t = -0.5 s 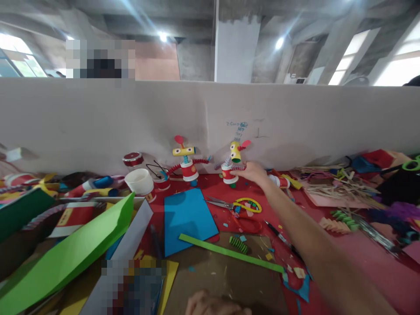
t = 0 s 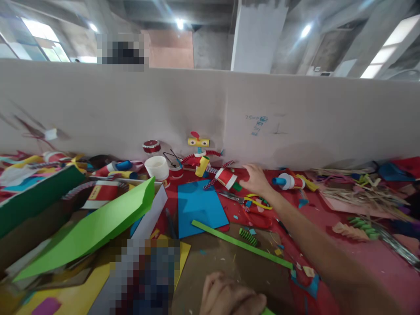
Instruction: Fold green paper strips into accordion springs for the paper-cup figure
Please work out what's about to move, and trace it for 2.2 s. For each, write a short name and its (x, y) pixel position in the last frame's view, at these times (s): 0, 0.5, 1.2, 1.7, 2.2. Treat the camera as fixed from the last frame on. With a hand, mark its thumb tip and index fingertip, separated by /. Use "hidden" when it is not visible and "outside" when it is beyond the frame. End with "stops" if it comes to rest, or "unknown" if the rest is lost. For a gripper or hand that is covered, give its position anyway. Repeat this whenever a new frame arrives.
paper-cup figure with green feet: (225, 178) (228, 180) (242, 213) (276, 194) (261, 172)
green paper strip: hidden (295, 272) (210, 221) (202, 182) (235, 185)
right hand: (239, 180)/(239, 166) (238, 186)/(233, 172) (261, 226)/(246, 213) (272, 201)/(271, 187) (257, 176)/(260, 171)

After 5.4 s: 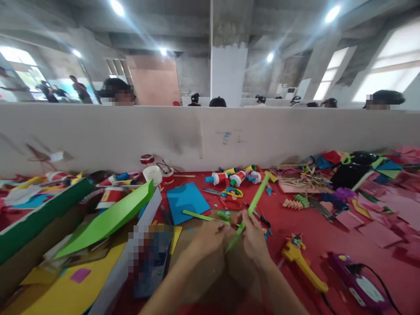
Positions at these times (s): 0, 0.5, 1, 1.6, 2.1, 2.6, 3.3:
paper-cup figure with blue feet: (217, 179) (223, 173) (213, 169) (215, 167) (214, 167) (213, 168) (203, 168)
left hand: (225, 224)/(228, 233) (223, 183)/(226, 172) (213, 171)/(212, 167) (215, 172)/(214, 167) (214, 170)/(211, 164) (216, 170)/(209, 163) (207, 171)/(202, 166)

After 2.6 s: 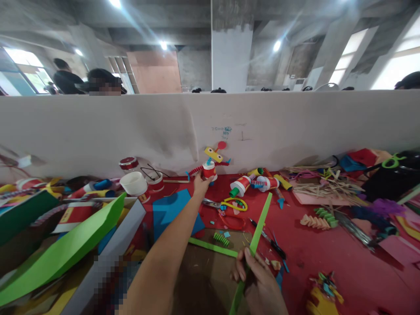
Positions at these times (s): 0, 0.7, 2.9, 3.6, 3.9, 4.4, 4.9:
paper-cup figure with blue feet: (209, 172) (197, 173) (193, 175) stops
green paper strip: (253, 247) (253, 246) (251, 260) (235, 271) (233, 285) (222, 289) (243, 269)
left hand: (213, 175)/(206, 167) (202, 176)/(197, 170) (191, 190)/(186, 181) (234, 305)/(234, 301) outside (223, 313)/outside (205, 276)/(212, 273)
right hand: (247, 249)/(239, 259) (246, 250)/(239, 259) (249, 250)/(241, 259) (228, 281)/(226, 283) (250, 258)/(249, 258) (225, 283)/(224, 288) (241, 270)/(240, 277)

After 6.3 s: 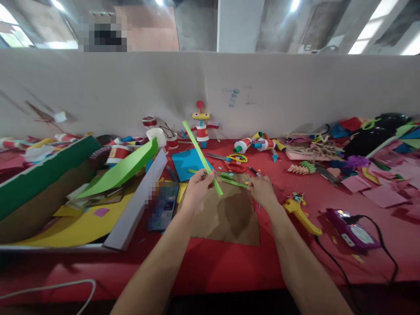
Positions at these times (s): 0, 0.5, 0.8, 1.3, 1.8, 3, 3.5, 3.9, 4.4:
green paper strip: (203, 158) (193, 161) (194, 164) (190, 163) (180, 161) (217, 180) (217, 176) stops
green paper strip: (226, 180) (242, 153) (246, 152) (244, 156) (235, 155) (221, 182) (221, 176) stops
yellow hot glue gun: (299, 214) (299, 214) (299, 214) (299, 214) (299, 214) (302, 202) (271, 225) (269, 223) (268, 223)
left hand: (216, 171)/(216, 175) (218, 177)/(214, 177) (221, 179)/(219, 179) (225, 185)/(225, 185) (214, 177)/(214, 180) (237, 212)/(237, 210) stops
right hand: (250, 187)/(249, 188) (229, 184)/(231, 184) (226, 184)/(227, 186) (226, 184)/(227, 186) (239, 183)/(236, 185) (301, 217)/(298, 209) (265, 233)/(270, 246) (262, 231)/(272, 246) (262, 231)/(267, 237)

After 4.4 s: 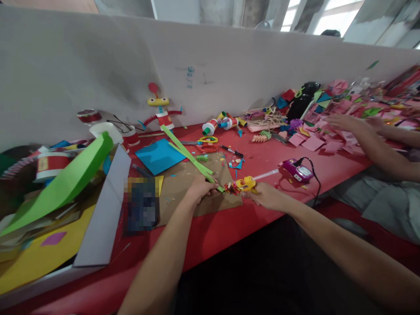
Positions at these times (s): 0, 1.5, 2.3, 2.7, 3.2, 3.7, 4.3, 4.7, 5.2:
green paper strip: (192, 158) (140, 157) (151, 161) (153, 163) (157, 164) (154, 159) (156, 163) (148, 164) (257, 196)
green paper strip: (196, 161) (189, 126) (209, 128) (208, 125) (206, 134) (208, 133) (207, 133) (208, 129) (202, 132)
yellow hot glue gun: (245, 185) (263, 165) stops
left hand: (218, 186)/(218, 184) (187, 161)/(187, 166) (198, 161)/(197, 166) (203, 165)/(200, 167) (202, 169)/(199, 168) (201, 167)/(198, 165) (203, 169)/(201, 167) stops
right hand: (241, 192)/(246, 197) (209, 161)/(213, 163) (204, 164)/(205, 165) (205, 163)/(206, 165) (204, 165)/(203, 167) stops

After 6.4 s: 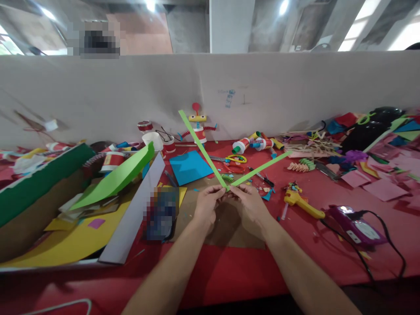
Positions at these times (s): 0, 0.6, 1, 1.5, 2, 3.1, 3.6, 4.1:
green paper strip: (261, 168) (245, 160) (247, 156) (242, 155) (241, 150) (233, 154) (227, 145) (216, 156)
green paper strip: (203, 151) (195, 174) (188, 172) (185, 177) (187, 179) (316, 216) (296, 188) (271, 169)
right hand: (230, 186)/(227, 190) (232, 187)/(233, 193) (232, 187)/(234, 193) (232, 188)/(231, 190) (233, 186)/(231, 186) (230, 190)/(231, 186) (232, 186)/(230, 179) (232, 187)/(233, 183)

